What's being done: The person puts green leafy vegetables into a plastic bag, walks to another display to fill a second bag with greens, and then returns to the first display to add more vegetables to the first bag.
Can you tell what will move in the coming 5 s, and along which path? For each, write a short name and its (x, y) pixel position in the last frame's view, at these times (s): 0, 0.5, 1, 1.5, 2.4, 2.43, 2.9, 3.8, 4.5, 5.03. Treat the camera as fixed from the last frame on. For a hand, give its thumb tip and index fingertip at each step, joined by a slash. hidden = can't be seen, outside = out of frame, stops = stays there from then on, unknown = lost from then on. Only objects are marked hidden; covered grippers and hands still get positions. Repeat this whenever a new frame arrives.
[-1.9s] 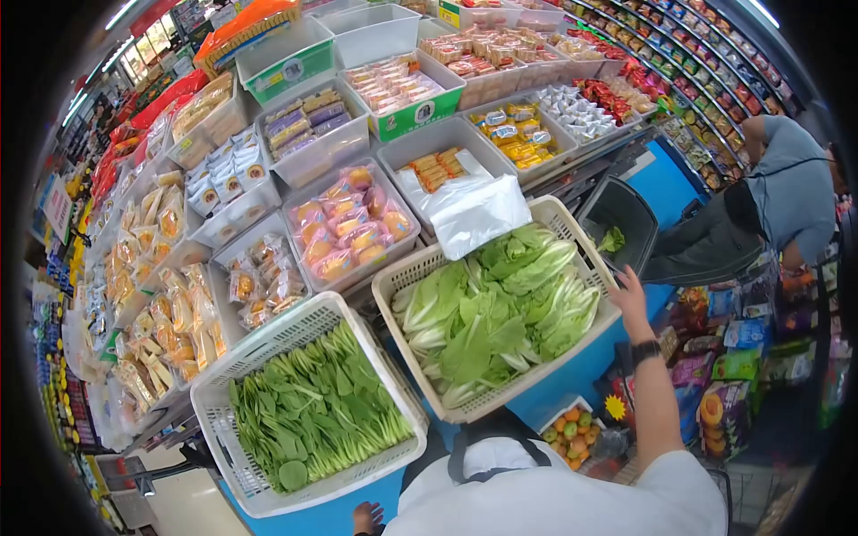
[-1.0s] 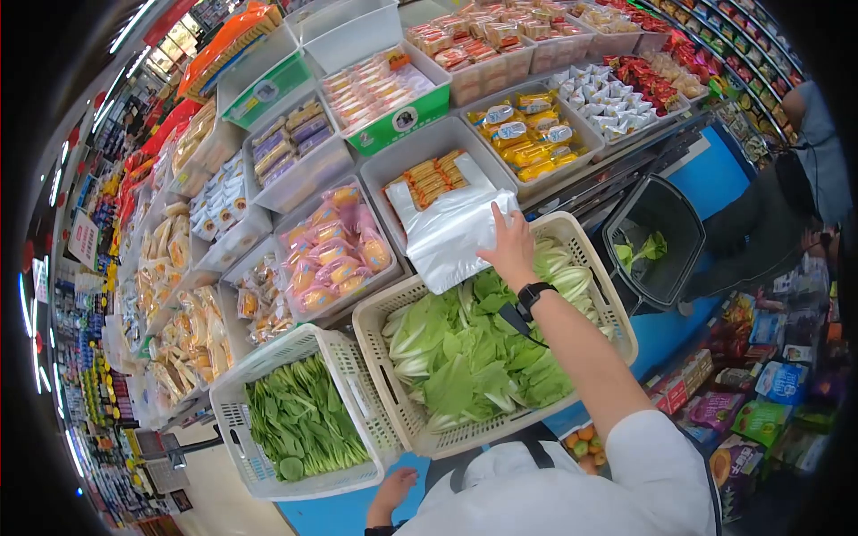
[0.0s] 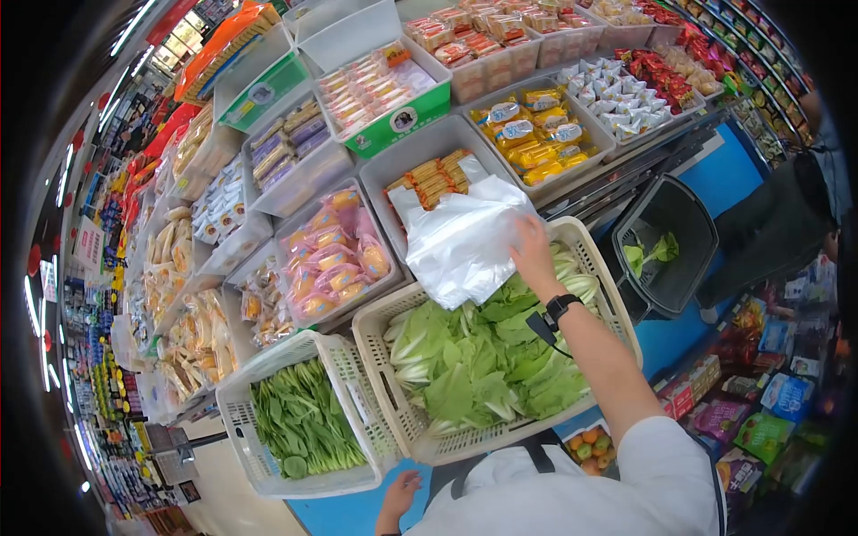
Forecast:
clear plastic bag: (465, 241) (468, 242) (466, 251) (464, 249) (438, 255) (436, 255) (291, 327) (313, 480) (341, 463) (344, 466)
left hand: (416, 479)/(418, 473) (421, 480)/(420, 474) (457, 390)/(428, 352) (407, 277)/(406, 268) (380, 283)/(378, 263) (376, 283)/(374, 264) (210, 352)/(226, 353) (275, 495)/(275, 482) (340, 502)/(340, 489) (290, 457)/(287, 457)
right hand: (511, 246)/(516, 221) (520, 237)/(521, 238) (472, 286)/(475, 296) (490, 270)/(489, 270) (449, 272)/(453, 240) (446, 270)/(453, 232) (436, 263)/(448, 222) (368, 482)/(366, 469) (358, 494)/(362, 486) (394, 501)/(401, 505)

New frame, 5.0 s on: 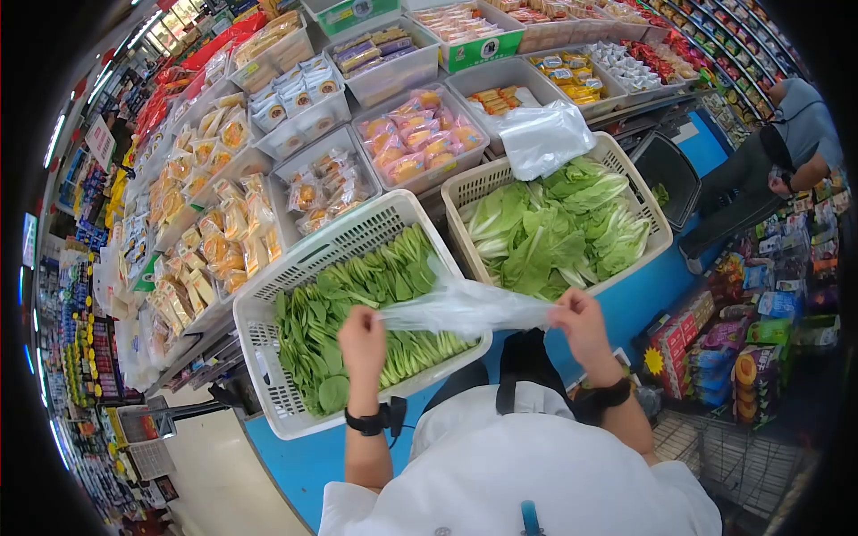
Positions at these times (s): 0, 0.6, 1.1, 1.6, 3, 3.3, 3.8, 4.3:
clear plastic bag: (464, 310) (490, 304) (517, 321) (538, 270) (438, 284) (440, 292) (416, 311) (418, 320)
loose green leaf: hidden hidden (555, 248) hidden (531, 261) (531, 248) (542, 209) (527, 265)
left hand: (382, 318)/(376, 320) (414, 305)/(424, 294) (421, 325)/(434, 311) (447, 348)/(452, 342) (404, 349)/(358, 319) (411, 359)/(353, 340) (407, 365)/(348, 351) (412, 383)/(357, 374)
right hand: (550, 313)/(560, 312) (542, 330)/(543, 301) (590, 311)/(580, 303) (596, 325)/(598, 304) (546, 251)/(531, 242) (555, 230)/(548, 227) (571, 224)/(568, 220) (553, 256)/(548, 252)

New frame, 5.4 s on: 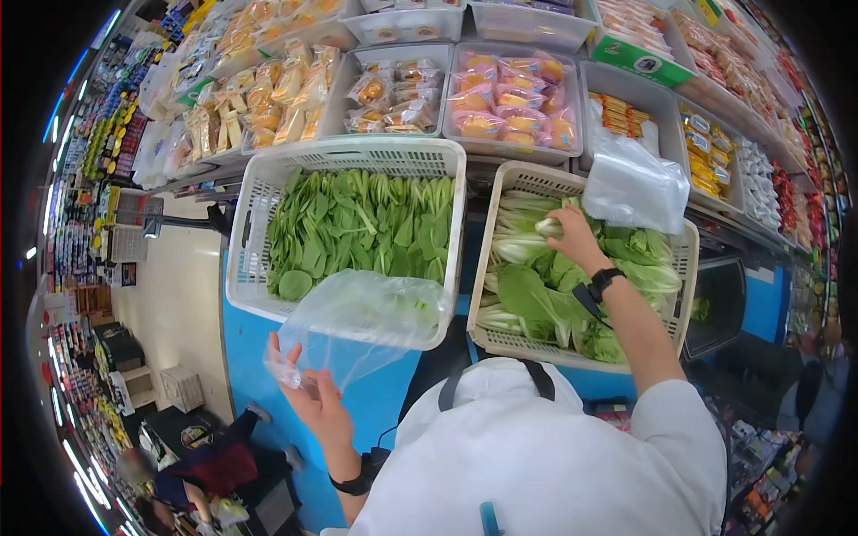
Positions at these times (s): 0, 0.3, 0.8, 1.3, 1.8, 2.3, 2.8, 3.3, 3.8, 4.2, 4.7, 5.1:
clear plastic bag: (359, 322) (359, 315) (358, 311) (355, 312) (351, 315) (357, 307) (366, 313) (375, 312) (396, 308) (403, 306) stops
bunch of bok choy: (563, 244) (576, 257) (577, 252) (605, 266) (572, 241) (583, 245) (641, 280) (668, 318) (672, 366) (626, 304) (626, 291) (650, 276)
left hand: (323, 370)/(278, 340) (319, 353)/(279, 318) (319, 342)/(277, 308) (316, 344)/(272, 309) (315, 360)/(273, 330) (318, 349)/(279, 315) (318, 334)/(281, 295) (330, 329)/(293, 286) (354, 305)/(324, 259) (358, 316)/(328, 271) (371, 328)/(340, 279) (376, 322)/(347, 269)
right hand: (549, 239)/(550, 219) (572, 251)/(573, 231) (576, 222)/(579, 201) (651, 206)/(643, 199) (527, 233)/(523, 224) (575, 205)/(582, 199) (687, 242)/(699, 203) (723, 283)/(724, 279) (715, 319)/(713, 312) (674, 280)/(669, 290) (670, 267)/(666, 287) (693, 264)/(699, 269)

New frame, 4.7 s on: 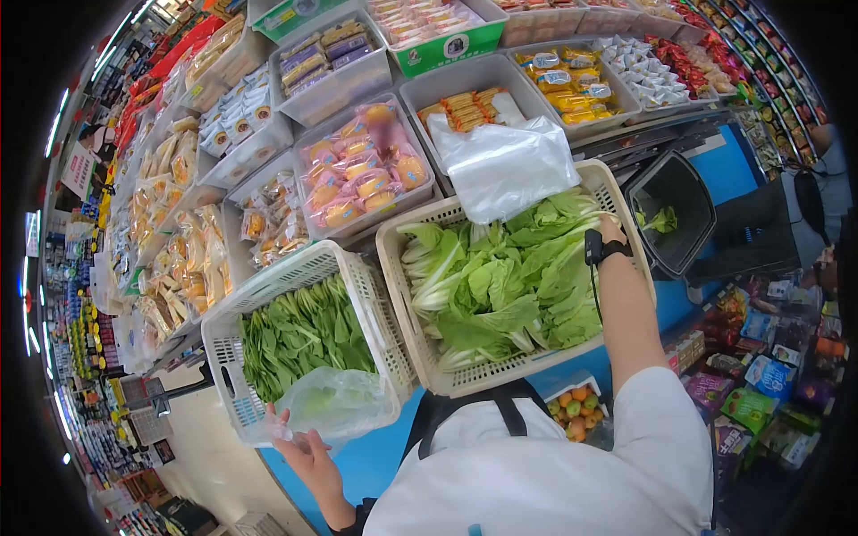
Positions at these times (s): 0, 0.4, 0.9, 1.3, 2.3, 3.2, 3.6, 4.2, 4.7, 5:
clear plastic bag: (332, 403) (329, 406) (311, 414) (261, 441) (280, 457) (243, 460) (243, 450) (300, 425) (308, 412) (317, 408)
bunch of bok choy: (570, 261) (574, 241) (587, 297) (357, 416) (328, 426) (323, 451) (282, 469) (342, 420) (343, 397) (349, 392)
left hand: (311, 434)/(271, 410) (311, 429)/(270, 402) (287, 424)/(257, 397) (269, 455)/(251, 426) (336, 485)/(335, 458) (264, 483)/(265, 458) (266, 474)/(261, 444) (251, 457)/(251, 427) (252, 442)/(253, 417) (259, 434)/(260, 411)
right hand: (598, 214)/(608, 232) (607, 202)/(620, 201) (660, 255)/(656, 211) (331, 433)/(303, 412) (293, 427)/(298, 425) (304, 418)/(308, 409) (325, 436)/(316, 424) (573, 299)/(573, 289) (617, 276)/(627, 286) (616, 273)/(629, 282)

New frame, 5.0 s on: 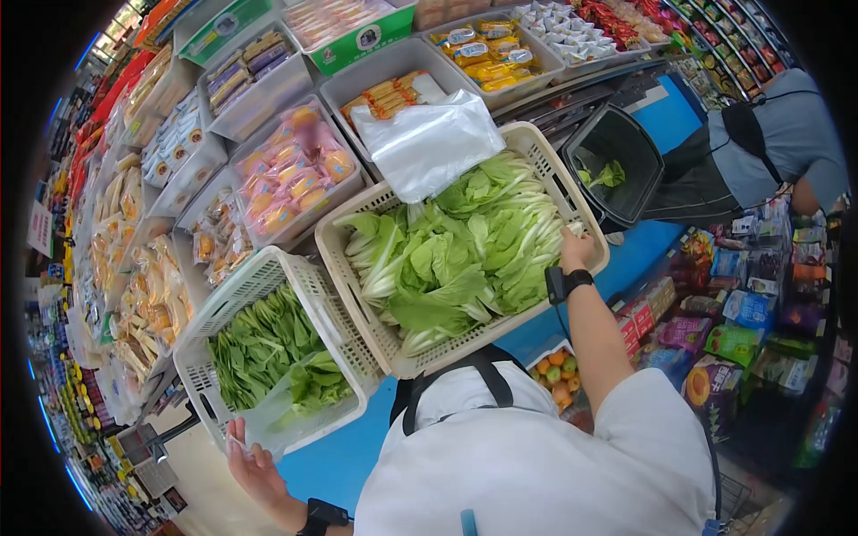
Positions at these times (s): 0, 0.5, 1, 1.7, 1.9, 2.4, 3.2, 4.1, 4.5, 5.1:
clear plastic bag: (282, 409) (283, 407) (281, 411) (253, 448) (259, 453) (245, 437) (244, 393) (287, 382) (295, 383) (294, 385)
bunch of bok choy: (308, 389) (309, 387) (307, 390) (271, 412) (261, 430) (255, 427) (259, 384) (322, 359) (322, 359) (316, 365)
bunch of bok choy: (539, 268) (563, 256) (559, 237) (421, 309) (369, 344) (362, 336) (515, 274) (517, 255) (519, 247) (512, 253)
damaged bok choy leaf: hidden hidden hidden (437, 300) (399, 317) (377, 277) (397, 263) (374, 259) stops
left hand: (231, 443)/(230, 421) (228, 443)/(228, 420) (225, 446)/(225, 422) (314, 435)/(302, 397) (336, 373)/(313, 341) (285, 334)/(284, 323) (344, 322)/(329, 293) (292, 353)/(284, 332) (288, 356)/(279, 337) (289, 370)/(277, 346)
right hand: (561, 229)/(577, 235) (622, 215)/(621, 208) (634, 212)/(631, 208) (501, 247)/(487, 230) (391, 329)/(380, 310) (339, 341)/(282, 304) (590, 205)/(574, 178) (551, 201)/(558, 213) (546, 196)/(554, 200) (523, 194)/(539, 189)

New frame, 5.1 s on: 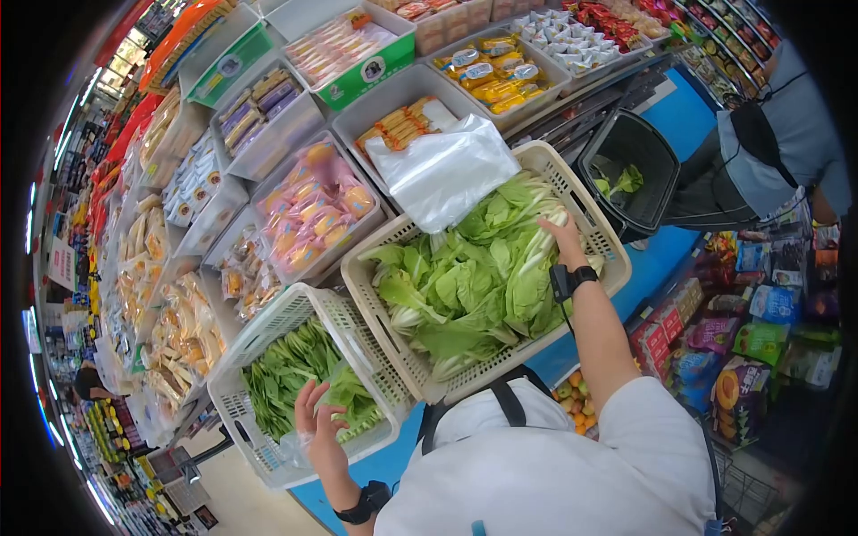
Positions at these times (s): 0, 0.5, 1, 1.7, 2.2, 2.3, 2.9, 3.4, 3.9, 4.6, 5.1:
clear plastic bag: (328, 418) (293, 428) (300, 437) (305, 425) (309, 407) (307, 410) (276, 447) (264, 472) (281, 485) (286, 494) (278, 493)
bunch of bok choy: (349, 399) (312, 415) (321, 419) (331, 403) (333, 385) (331, 388) (300, 430) hidden hidden hidden hidden
bunch of bok choy: (535, 275) (543, 262) (537, 275) (573, 247) (552, 226) (557, 219) (456, 350) (372, 422) (336, 432) (319, 458) (289, 499)
left hand: (323, 405)/(311, 383) (274, 440)/(276, 425) (284, 462)/(280, 445) (290, 453)/(287, 436) (315, 445)/(310, 428) (312, 449)/(307, 432) (288, 463)/(272, 441) (302, 480)/(276, 457) (322, 493)/(294, 468) (309, 492)/(286, 471) (299, 497)/(279, 474)
right hand: (541, 216)/(558, 207) (574, 203)/(595, 186) (572, 227)/(570, 173) (571, 184)/(563, 177) (526, 173)/(527, 174) (540, 172)/(535, 165) (445, 315)/(396, 274) (323, 436)/(329, 433) (310, 449)/(315, 448) (315, 477)/(305, 469) (299, 466)/(291, 460)

